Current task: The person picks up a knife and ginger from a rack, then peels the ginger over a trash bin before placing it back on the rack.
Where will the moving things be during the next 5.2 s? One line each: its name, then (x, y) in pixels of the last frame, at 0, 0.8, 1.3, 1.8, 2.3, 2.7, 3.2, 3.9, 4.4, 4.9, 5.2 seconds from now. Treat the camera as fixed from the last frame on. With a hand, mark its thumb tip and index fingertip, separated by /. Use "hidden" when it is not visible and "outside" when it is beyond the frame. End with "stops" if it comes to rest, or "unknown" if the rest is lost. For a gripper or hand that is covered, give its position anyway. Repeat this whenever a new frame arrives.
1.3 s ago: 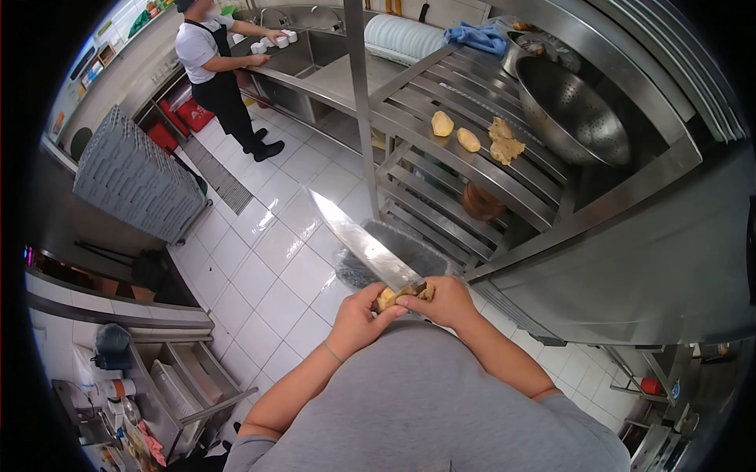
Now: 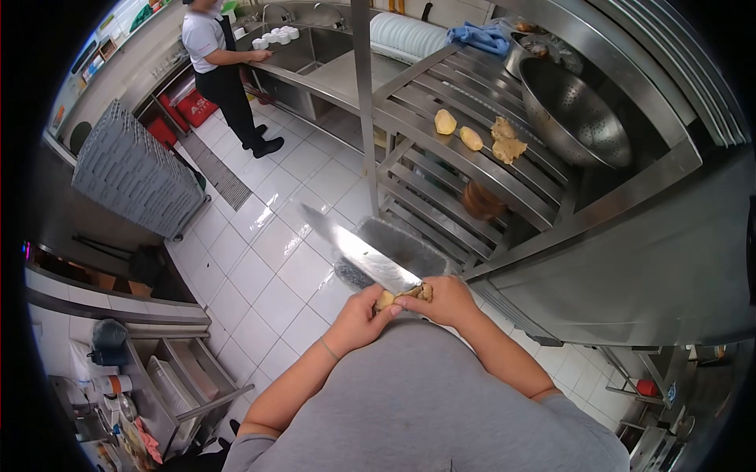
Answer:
large knife with yellow handle: (378, 263) (382, 261) (373, 274) (383, 246) (375, 252) (375, 254) (391, 243) (374, 270) (378, 257) (374, 260) (385, 248)
left hand: (399, 307)/(390, 301) (398, 313)/(395, 288) (398, 316)/(393, 303) (396, 312)/(399, 273) (388, 303)/(401, 286) (393, 300)/(401, 286) (405, 305)/(399, 268) (402, 314)/(394, 299) (389, 308)/(400, 285) (394, 311)/(402, 295) (390, 300)/(393, 273)
right hand: (399, 301)/(423, 298) (404, 304)/(421, 295) (403, 312)/(417, 301) (404, 296)/(406, 300) (402, 301)/(407, 298) (402, 303)/(407, 297) (403, 286)/(411, 295) (403, 306)/(414, 295) (403, 299)/(412, 302) (403, 303)/(408, 293) (405, 288)/(415, 297)

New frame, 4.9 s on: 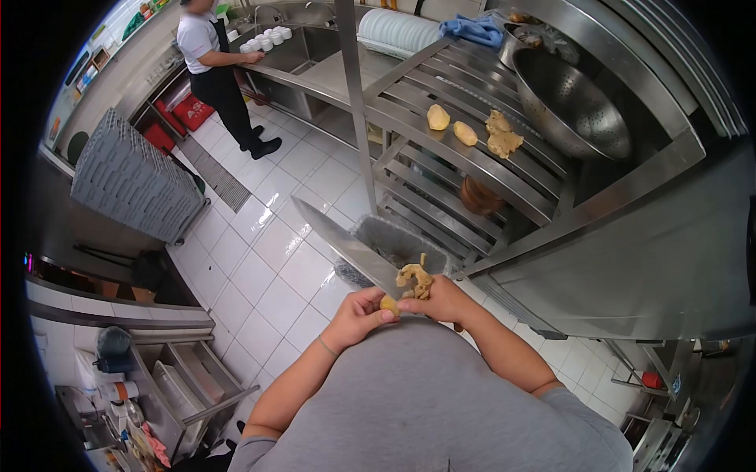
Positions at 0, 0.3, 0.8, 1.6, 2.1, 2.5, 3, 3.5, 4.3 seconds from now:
large knife with yellow handle: (370, 261) (381, 248) (376, 246) (371, 254) (401, 264) (384, 238) (409, 226) (377, 249) (362, 263)
piece of ginger: (389, 304) (382, 289) (379, 292) (386, 299) (357, 288) (362, 287) (373, 286) (374, 288) (372, 294)
left hand: (391, 312)/(399, 295) (387, 301)/(389, 273) (370, 298)/(383, 270) (389, 307)/(384, 281) (356, 290)/(358, 268) (348, 282)/(365, 275) (357, 278)/(373, 269) (376, 290)/(378, 270) (385, 296)/(382, 282)
right hand: (400, 304)/(405, 292) (403, 288)/(413, 296) (397, 290)/(403, 283) (397, 300)/(400, 293) (411, 273)/(435, 247) (404, 261)/(425, 257) (422, 261)/(436, 255) (393, 295)/(409, 285) (391, 295)/(412, 288)

